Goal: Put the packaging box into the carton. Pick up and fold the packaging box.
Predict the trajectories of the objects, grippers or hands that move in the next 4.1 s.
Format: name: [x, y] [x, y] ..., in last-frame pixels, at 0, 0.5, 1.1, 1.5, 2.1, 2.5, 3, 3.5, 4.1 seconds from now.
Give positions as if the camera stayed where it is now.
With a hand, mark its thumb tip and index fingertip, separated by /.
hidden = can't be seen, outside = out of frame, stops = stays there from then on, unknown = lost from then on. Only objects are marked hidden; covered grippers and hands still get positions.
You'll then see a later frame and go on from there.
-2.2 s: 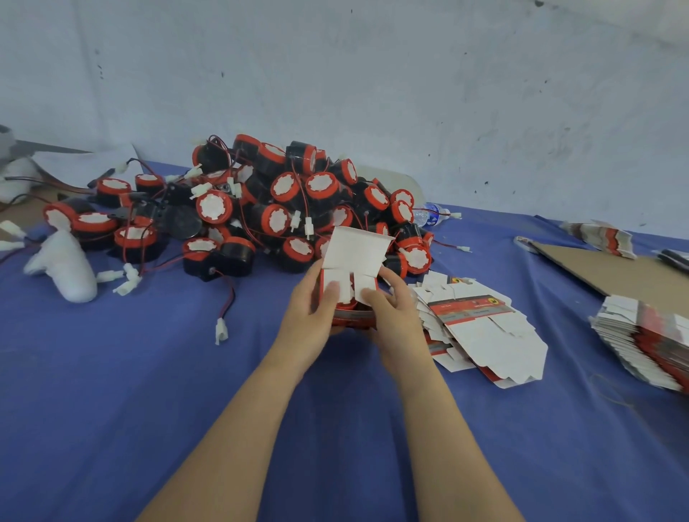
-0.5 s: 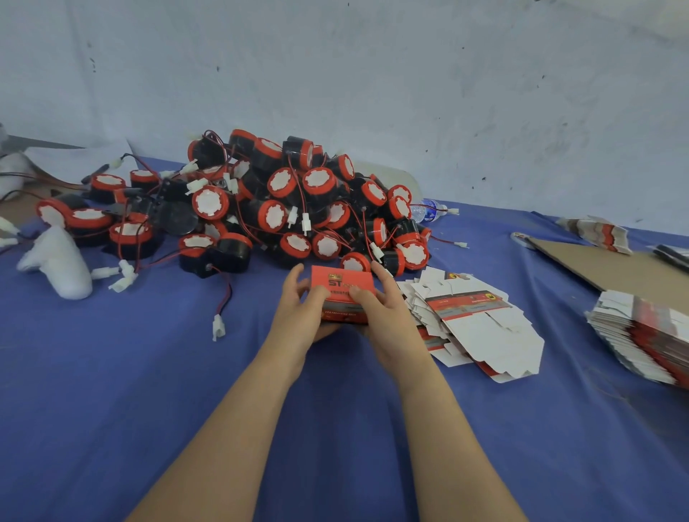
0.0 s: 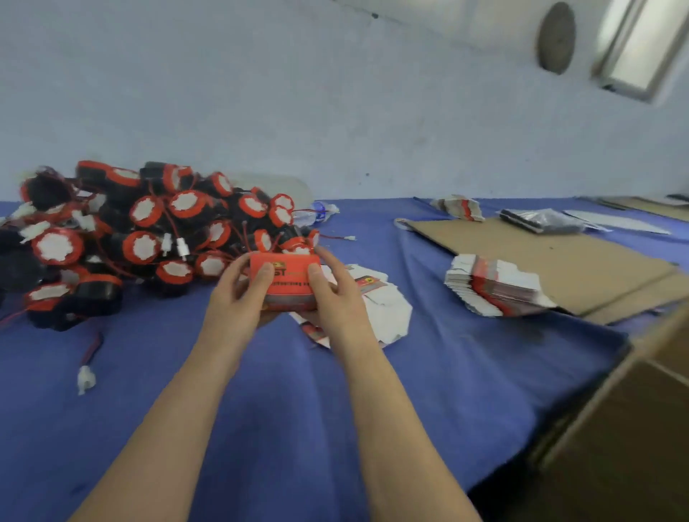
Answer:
red and white packaging box: [377, 301] [377, 301] [377, 301] [353, 304] [316, 269] [191, 270] [213, 288] [222, 304] [218, 306]
left hand: [270, 263]/[266, 249] outside [413, 267]/[421, 271] [316, 309]/[322, 321] [293, 273]/[276, 290] [182, 248]/[143, 258] [189, 306]/[166, 260] [188, 288]/[201, 274] [193, 296]/[172, 274]

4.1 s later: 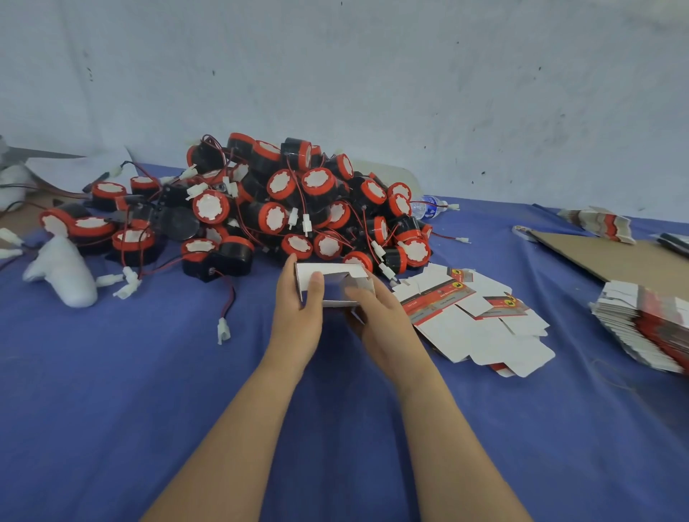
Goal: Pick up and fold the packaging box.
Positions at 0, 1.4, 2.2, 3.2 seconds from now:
red and white packaging box: [335, 286] [320, 282] [329, 281] [337, 282]
left hand: [315, 271]/[296, 247] [305, 280]/[310, 245] [305, 274]/[310, 249] [327, 279]/[319, 270]
right hand: [344, 286]/[342, 270] [340, 297]/[344, 247] [348, 275]/[350, 256] [307, 319]/[305, 292]

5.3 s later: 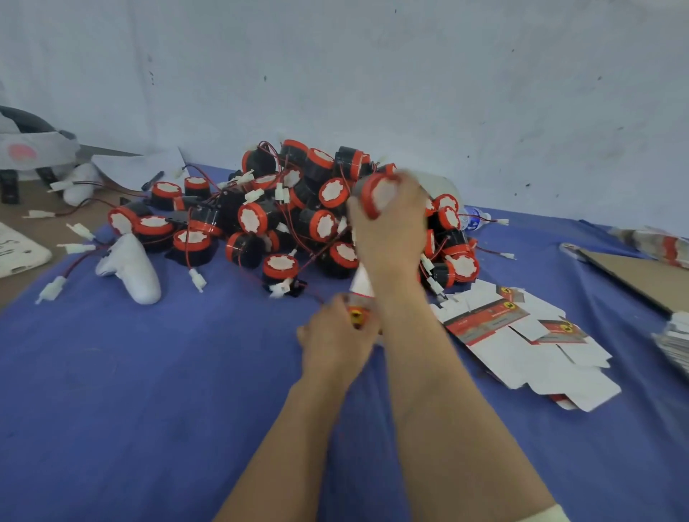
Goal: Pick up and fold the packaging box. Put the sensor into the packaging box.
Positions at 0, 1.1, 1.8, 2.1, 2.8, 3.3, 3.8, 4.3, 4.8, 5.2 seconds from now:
red and white packaging box: [363, 307] [387, 326] [374, 315] [393, 325] [386, 311] [390, 308] [385, 315] [397, 315] stops
round black and red sensor with wire: [379, 195] [429, 309] [396, 318] [381, 322] [373, 309] [377, 308] [379, 310] [390, 313] [385, 311] [391, 309]
left hand: [359, 303]/[345, 303] [387, 299]/[368, 292] [375, 298]/[364, 310] [385, 319]/[373, 306] [373, 298]/[361, 286] [377, 299]/[363, 284] [373, 301]/[363, 287] [390, 306]/[375, 277] [383, 303]/[372, 278] [386, 297]/[387, 276]
right hand: [354, 197]/[393, 174] [431, 310]/[415, 280] [381, 317]/[372, 316] [472, 284]/[498, 282] [431, 274]/[436, 245] [418, 271]/[416, 259] [406, 300]/[403, 295] [418, 315]/[399, 306] [445, 293]/[450, 286] [412, 300]/[414, 289]

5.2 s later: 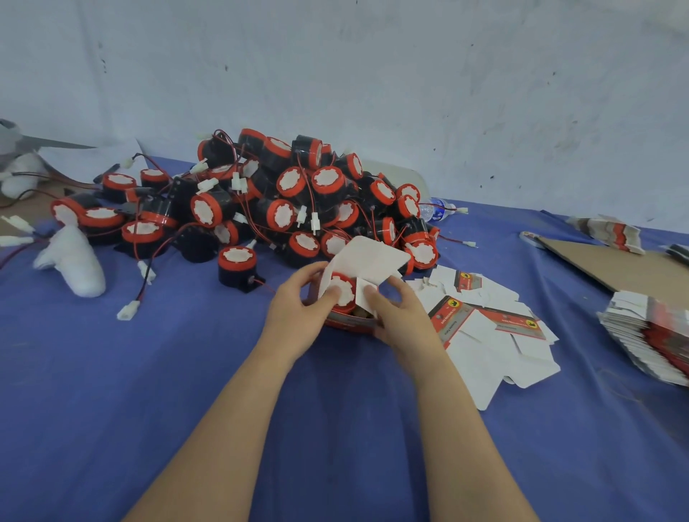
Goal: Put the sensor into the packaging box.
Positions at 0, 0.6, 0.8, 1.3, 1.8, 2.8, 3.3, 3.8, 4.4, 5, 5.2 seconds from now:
red and white packaging box: [352, 298] [344, 295] [341, 303] [320, 291] [313, 286] [322, 286] [303, 282] [302, 280] [308, 277] [325, 274] [321, 278]
left hand: [339, 282]/[338, 260] [322, 269]/[329, 247] [325, 274]/[332, 253] [307, 247]/[301, 234] [291, 247]/[283, 225] [313, 251]/[306, 248] [292, 253]/[278, 261] [293, 250]/[265, 255] [296, 249]/[299, 259] [320, 245]/[306, 248] [314, 247]/[309, 260]
right hand: [366, 284]/[370, 274] [379, 248]/[352, 254] [354, 265]/[344, 272] [334, 268]/[325, 253] [315, 275]/[314, 260] [335, 270]/[317, 256] [326, 274]/[313, 263] [328, 276]/[316, 260] [319, 284]/[310, 260] [326, 277]/[334, 262] [342, 264]/[332, 264]

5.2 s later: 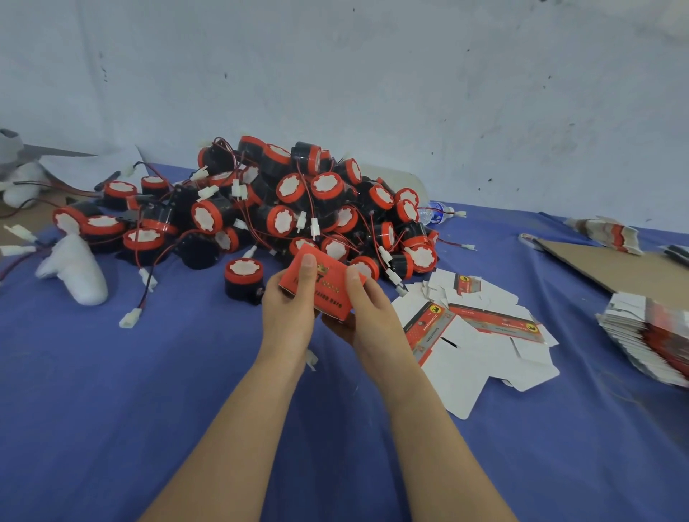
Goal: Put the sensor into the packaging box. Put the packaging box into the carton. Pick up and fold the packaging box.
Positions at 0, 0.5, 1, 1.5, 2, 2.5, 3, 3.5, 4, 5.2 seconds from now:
red and white packaging box: [321, 284] outside hidden hidden hidden hidden hidden hidden hidden hidden
red and white packaging box: [439, 347] [439, 347] [439, 347] [439, 347] [428, 333] [323, 253] [360, 266] [356, 288] [351, 291] [366, 292]
left hand: [314, 253]/[309, 266] outside/[681, 256] unknown
right hand: [342, 270]/[332, 270] outside unknown

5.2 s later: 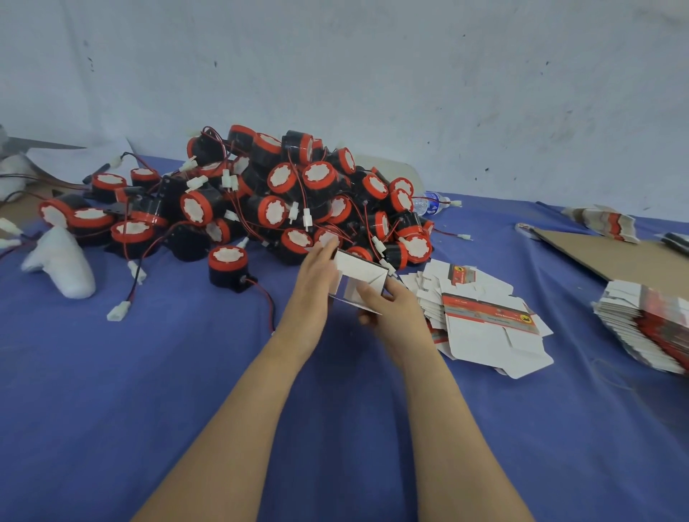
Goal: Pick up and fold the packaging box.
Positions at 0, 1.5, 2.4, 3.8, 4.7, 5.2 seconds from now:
red and white packaging box: [357, 282] [338, 254] [340, 300] [329, 279] [318, 286] [263, 256]
left hand: [335, 262]/[338, 233] [309, 261]/[323, 259] [295, 285]/[290, 256] [310, 244]/[301, 244] [307, 242]/[316, 257] [197, 240]/[239, 218]
right hand: [358, 285]/[353, 277] [334, 263]/[364, 251] [373, 285]/[369, 266] [355, 271]/[359, 275] [352, 283]/[340, 277] [353, 254]/[335, 271]

